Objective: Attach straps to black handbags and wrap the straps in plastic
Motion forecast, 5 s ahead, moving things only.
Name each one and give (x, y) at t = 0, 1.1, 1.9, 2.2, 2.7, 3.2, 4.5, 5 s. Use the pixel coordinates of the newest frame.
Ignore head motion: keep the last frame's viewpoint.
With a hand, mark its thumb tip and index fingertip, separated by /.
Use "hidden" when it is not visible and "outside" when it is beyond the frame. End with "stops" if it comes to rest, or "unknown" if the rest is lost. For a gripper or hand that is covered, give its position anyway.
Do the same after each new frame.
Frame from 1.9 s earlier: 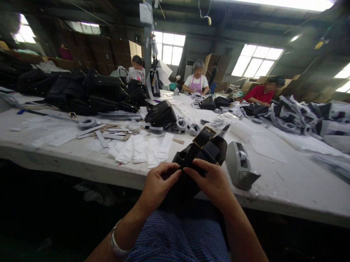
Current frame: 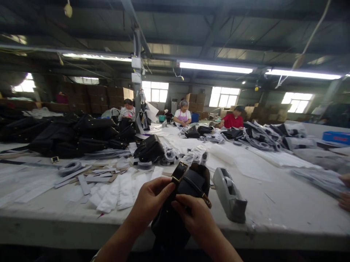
black handbag: (182, 205) (186, 208) (181, 209) (178, 211) (182, 222) (184, 211) (177, 215) (174, 214)
black strap with gold buckle: (179, 173) (177, 177) (169, 179) (172, 174) (195, 153) (201, 155) (187, 189) (176, 189)
left hand: (176, 185)/(179, 181) (167, 215)/(163, 214) (118, 188)/(117, 207) (142, 175)/(137, 198) (190, 182)/(188, 175) (171, 204)/(169, 196) (176, 204)/(179, 192) (175, 203)/(172, 187)
right hand: (173, 202)/(169, 205) (171, 201)/(168, 205) (170, 198)/(165, 201) (186, 193)/(186, 188) (187, 160)/(180, 160) (203, 142)/(196, 142) (207, 127)/(199, 117) (182, 186)/(181, 187)

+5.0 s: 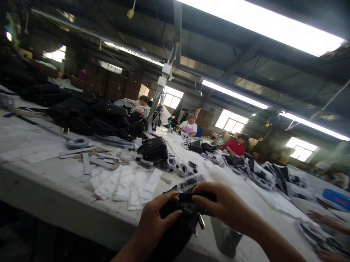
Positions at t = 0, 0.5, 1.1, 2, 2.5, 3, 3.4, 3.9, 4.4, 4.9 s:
black handbag: (176, 222) (178, 224) (175, 228) (175, 229) (174, 224) (177, 219) (182, 225) (194, 216) (193, 217) (191, 216)
black strap with gold buckle: (185, 198) (184, 202) (188, 213) (178, 211) (159, 221) (181, 196) (195, 189) (200, 175) (196, 179) (194, 182)
long clear plastic sleeve: (190, 183) (190, 183) (190, 183) (190, 183) (189, 183) (191, 178) (194, 174) (206, 160) (203, 165) (207, 170)
left hand: (179, 211)/(179, 194) (180, 214)/(179, 193) (182, 221)/(180, 194) (172, 216)/(177, 214) unknown
right hand: (194, 197)/(191, 197) (192, 198)/(192, 202) (187, 204)/(198, 210) (182, 219)/(181, 211) (187, 212)/(184, 205) (191, 185)/(180, 176) (201, 187)/(200, 168) (209, 164)/(203, 160) (208, 174)/(200, 166) (185, 219)/(184, 207)

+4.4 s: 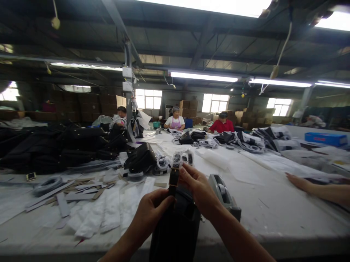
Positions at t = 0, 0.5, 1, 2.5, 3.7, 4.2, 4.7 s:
black handbag: (177, 222) (179, 219) (178, 223) (177, 221) (184, 209) (191, 188) (189, 183)
black strap with gold buckle: (174, 178) (176, 181) (175, 180) (176, 187) (184, 187) (182, 179) (178, 185)
long clear plastic sleeve: (177, 160) (181, 165) (181, 165) (181, 165) (191, 167) (190, 159) (189, 155)
left hand: (175, 197)/(177, 196) (162, 212)/(161, 208) (168, 232)/(167, 227) (167, 227)/(163, 225) (186, 184)/(188, 196) (181, 183)/(183, 187) (191, 154)/(194, 168)
right hand: (181, 169)/(176, 162) (173, 225)/(171, 212) (175, 225)/(169, 212) (171, 226)/(168, 219) (197, 156)/(185, 162) (183, 186)/(174, 180) (179, 177)/(166, 195)

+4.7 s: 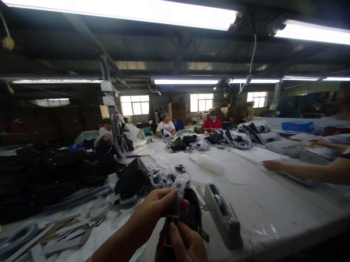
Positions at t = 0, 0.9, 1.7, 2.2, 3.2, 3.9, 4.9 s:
black handbag: (183, 224) (186, 226) (184, 228) (185, 230) (182, 232) (186, 240) (180, 219)
black strap with gold buckle: (171, 229) (175, 225) (177, 221) (177, 226) (169, 221) (177, 221) hidden
long clear plastic sleeve: (180, 186) (182, 186) (180, 192) (181, 196) (172, 199) (180, 205) (166, 179)
left hand: (181, 188)/(187, 202) (183, 191)/(188, 194) (183, 213)/(185, 212) (182, 219)/(184, 229) (174, 221)/(173, 210) (181, 246)/(184, 237) unknown
right hand: (171, 220)/(160, 240) (176, 219)/(161, 233) (173, 231)/(164, 232) (171, 234)/(184, 203) (172, 252)/(181, 206) outside/(183, 219) (177, 182)/(168, 185)

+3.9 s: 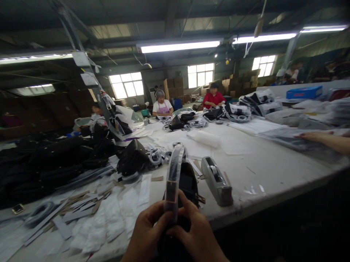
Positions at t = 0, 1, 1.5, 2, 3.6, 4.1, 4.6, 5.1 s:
black handbag: (183, 204) (175, 190) (177, 194) (176, 196) (179, 197) (179, 197) (179, 194) (181, 191)
black strap with gold buckle: (171, 192) hidden hidden (148, 178) hidden hidden (165, 172) (166, 174)
long clear plastic sleeve: (174, 178) (164, 145) (163, 165) (151, 159) (152, 168) stops
short clear plastic sleeve: hidden hidden hidden hidden (136, 208) (130, 212) (125, 248) outside
right hand: (173, 231)/(177, 189) (166, 158)/(158, 162) (186, 162)/(184, 159) (187, 154)/(186, 154) unknown

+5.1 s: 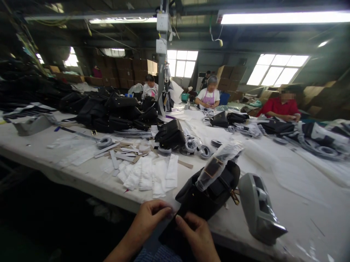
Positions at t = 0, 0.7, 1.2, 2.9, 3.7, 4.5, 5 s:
black handbag: (209, 191) (211, 190) (211, 191) (212, 184) (210, 183) (211, 189) (208, 190)
black strap with gold buckle: (212, 170) (221, 167) (221, 167) (214, 165) (209, 160) (221, 174) (221, 173)
short clear plastic sleeve: (160, 231) (155, 235) (153, 240) (179, 211) (180, 208) (192, 208) (186, 218)
left hand: (172, 208)/(172, 213) (160, 231)/(155, 231) (160, 233)/(159, 232) (192, 192)/(193, 195) (185, 196)/(186, 197) (191, 219)/(194, 213) unknown
right hand: (177, 217)/(173, 221) (183, 207)/(179, 204) (180, 208)/(178, 202) (190, 204)/(185, 210) (190, 195)/(187, 209) (192, 208)/(186, 217) (194, 208)/(192, 225)

